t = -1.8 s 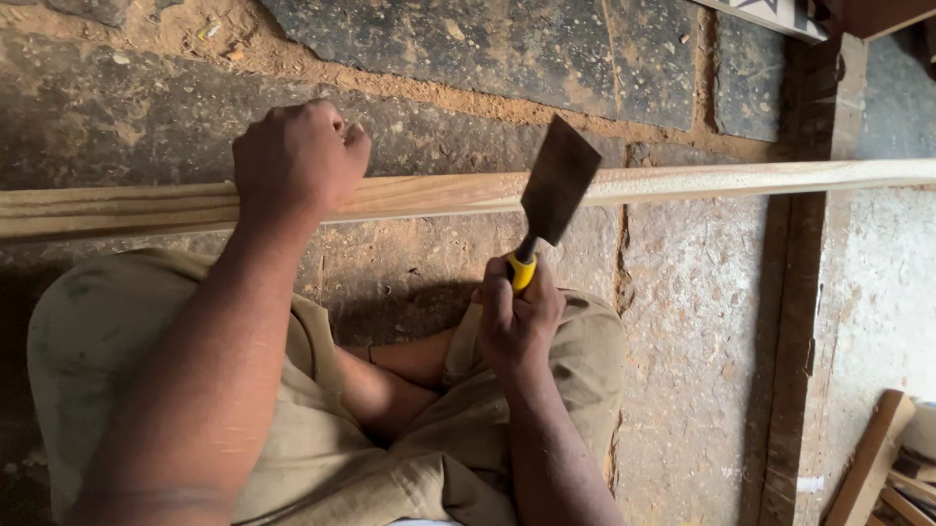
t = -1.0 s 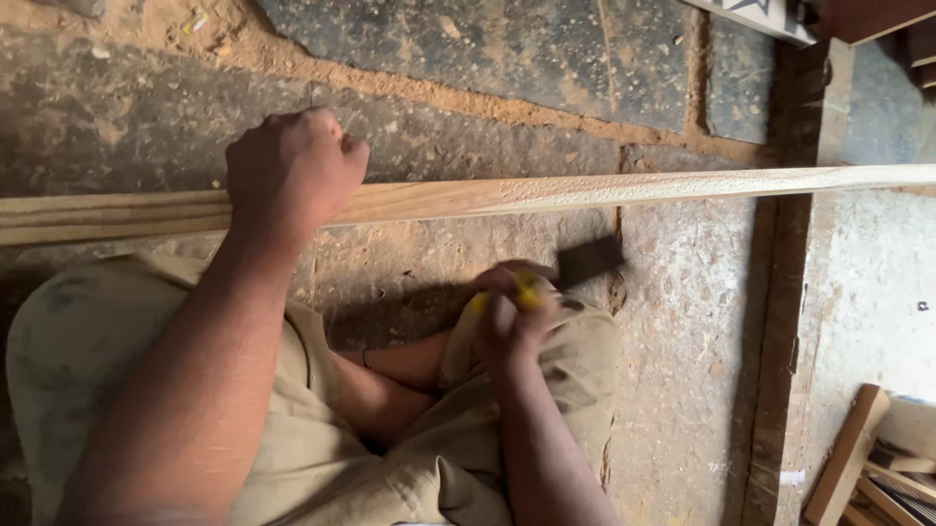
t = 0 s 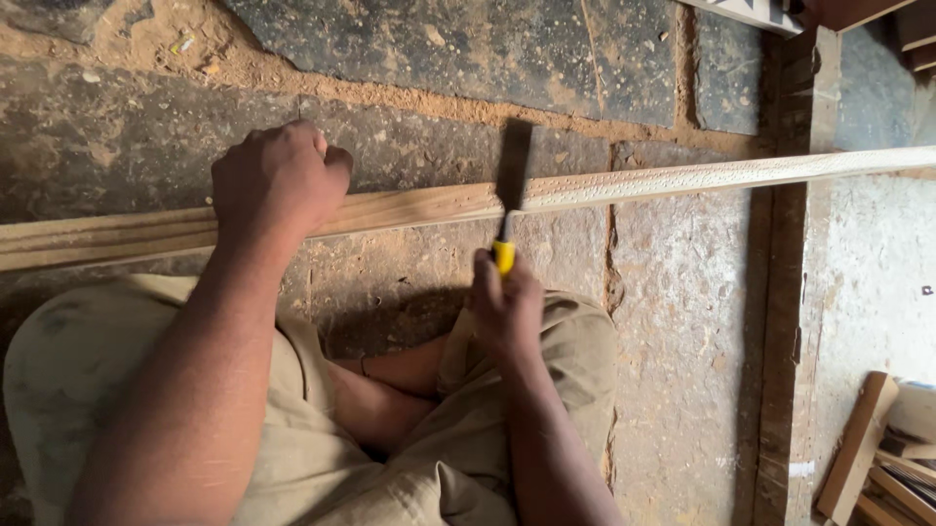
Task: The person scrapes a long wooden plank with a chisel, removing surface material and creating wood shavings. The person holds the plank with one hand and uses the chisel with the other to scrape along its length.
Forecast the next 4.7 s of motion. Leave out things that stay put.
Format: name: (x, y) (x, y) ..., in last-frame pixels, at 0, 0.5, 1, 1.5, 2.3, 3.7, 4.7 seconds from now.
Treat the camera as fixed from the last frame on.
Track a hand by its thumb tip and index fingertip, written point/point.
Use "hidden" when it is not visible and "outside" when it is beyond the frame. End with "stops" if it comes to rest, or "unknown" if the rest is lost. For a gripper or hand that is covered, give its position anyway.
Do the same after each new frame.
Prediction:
wide chisel with yellow handle: (507, 209) (555, 228) (633, 262) (591, 260) (598, 249) (503, 224) (561, 246)
right hand: (483, 265)/(482, 275) (509, 273)/(501, 272) (544, 283)/(530, 286) (527, 285)/(502, 286) (534, 275)/(520, 278) (485, 277)/(487, 288) (517, 277)/(503, 287)

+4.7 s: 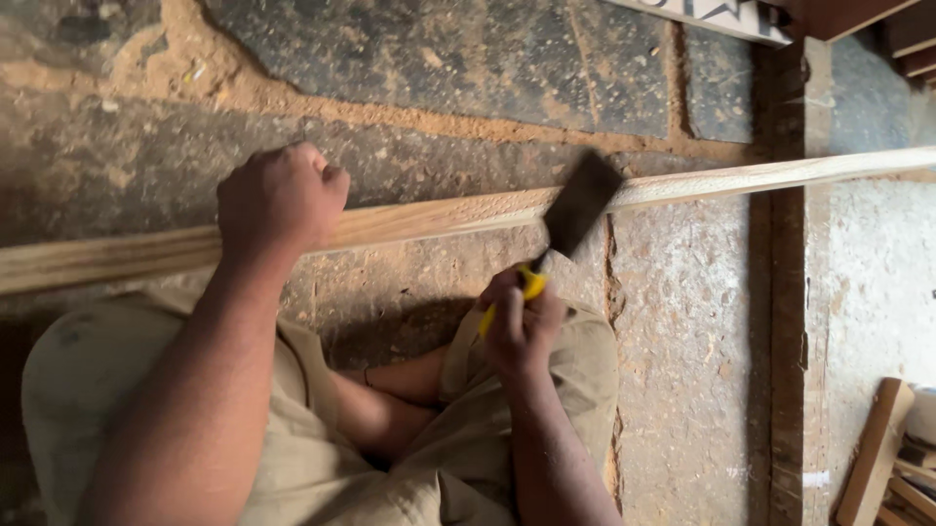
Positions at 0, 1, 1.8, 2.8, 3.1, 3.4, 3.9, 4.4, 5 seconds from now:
wide chisel with yellow handle: (556, 241) (513, 245) (548, 261) (494, 204) (501, 224) (580, 271) (531, 263) (468, 227) (512, 241)
right hand: (513, 273)/(500, 283) (486, 279)/(480, 281) (498, 280)/(483, 282) (478, 260)/(477, 277) (472, 260)/(473, 268) (512, 291)/(497, 295) (483, 280)/(472, 287) (449, 273)/(451, 289) (480, 284)/(468, 294)

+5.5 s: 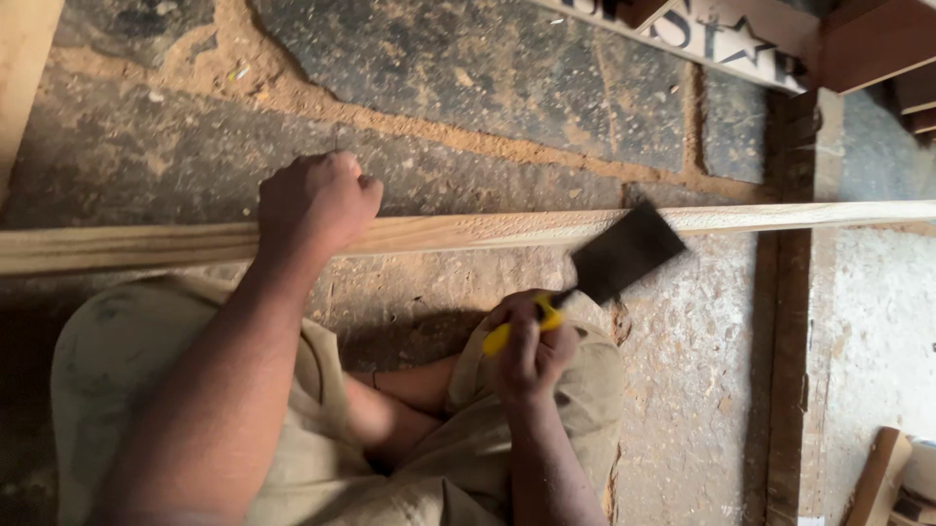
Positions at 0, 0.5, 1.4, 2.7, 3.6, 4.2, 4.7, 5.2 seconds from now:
wide chisel with yellow handle: (585, 281) (594, 308) (574, 317) (571, 288) (551, 311) (458, 236) (475, 239) (526, 252)
right hand: (527, 321)/(507, 317) (527, 326)/(516, 323) (511, 325)/(504, 323) (506, 304)/(497, 308) (492, 323)/(480, 323) (444, 289)/(453, 300) (458, 295)/(463, 300) (487, 303)/(474, 310)

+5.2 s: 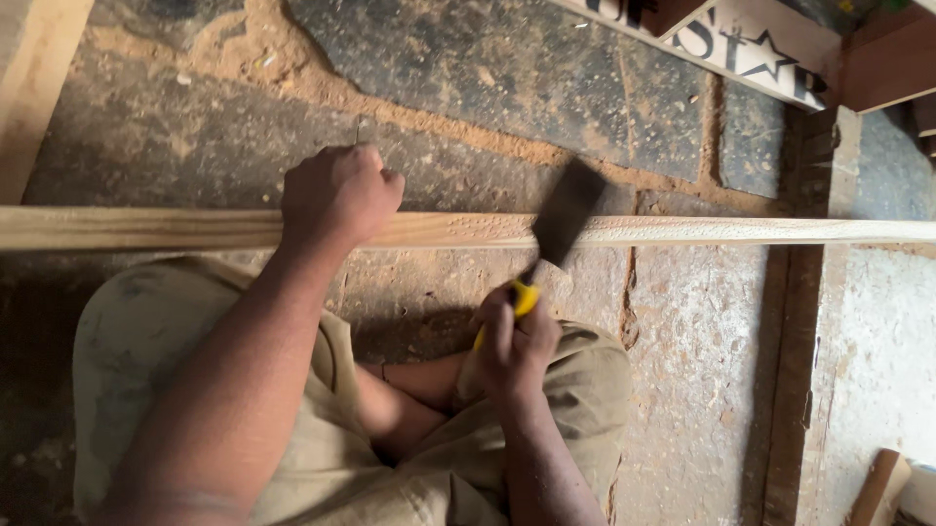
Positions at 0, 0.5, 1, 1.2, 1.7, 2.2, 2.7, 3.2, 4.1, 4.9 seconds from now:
wide chisel with yellow handle: (546, 251) (597, 287) (574, 303) (474, 240) (496, 233) (532, 248) (586, 277) (579, 318) (550, 291) (558, 267)
right hand: (504, 300)/(490, 306) (525, 312)/(510, 316) (507, 324)/(500, 323) (461, 292)/(469, 303) (470, 289)/(468, 293) (491, 298)/(479, 304) (514, 302)/(496, 309) (509, 329)/(499, 321) (487, 306)/(476, 311) (488, 310)/(471, 314)

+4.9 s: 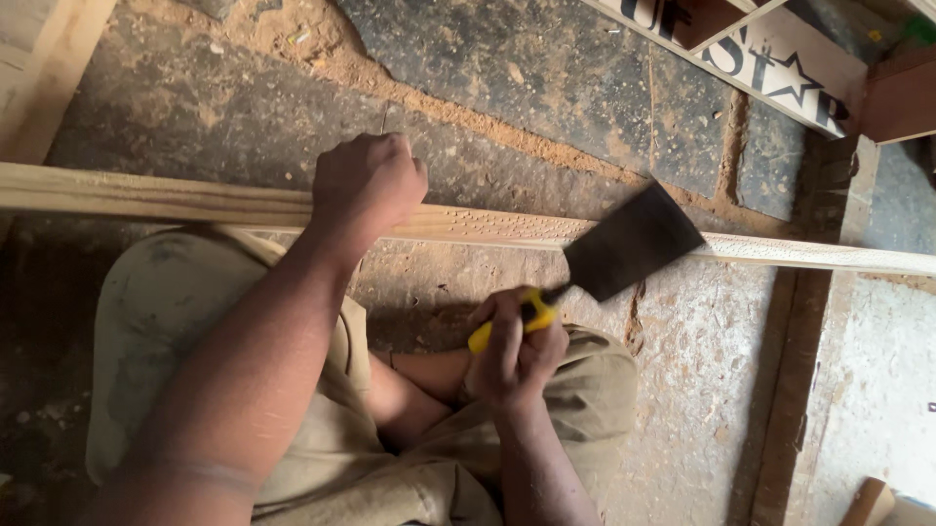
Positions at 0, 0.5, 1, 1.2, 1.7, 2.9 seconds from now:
wide chisel with yellow handle: (585, 275) (579, 307) (531, 280) (491, 233) (534, 241) (469, 222)
left hand: (410, 165)/(392, 174) (410, 164)/(396, 173) (395, 159)/(379, 182) (377, 159)/(371, 171) (385, 164)/(377, 183) (386, 166)/(379, 178)
right hand: (513, 311)/(493, 314) (508, 317)/(496, 315) (478, 301)/(460, 313) (465, 294)/(464, 302) (490, 294)/(474, 310) (450, 283)/(457, 297)

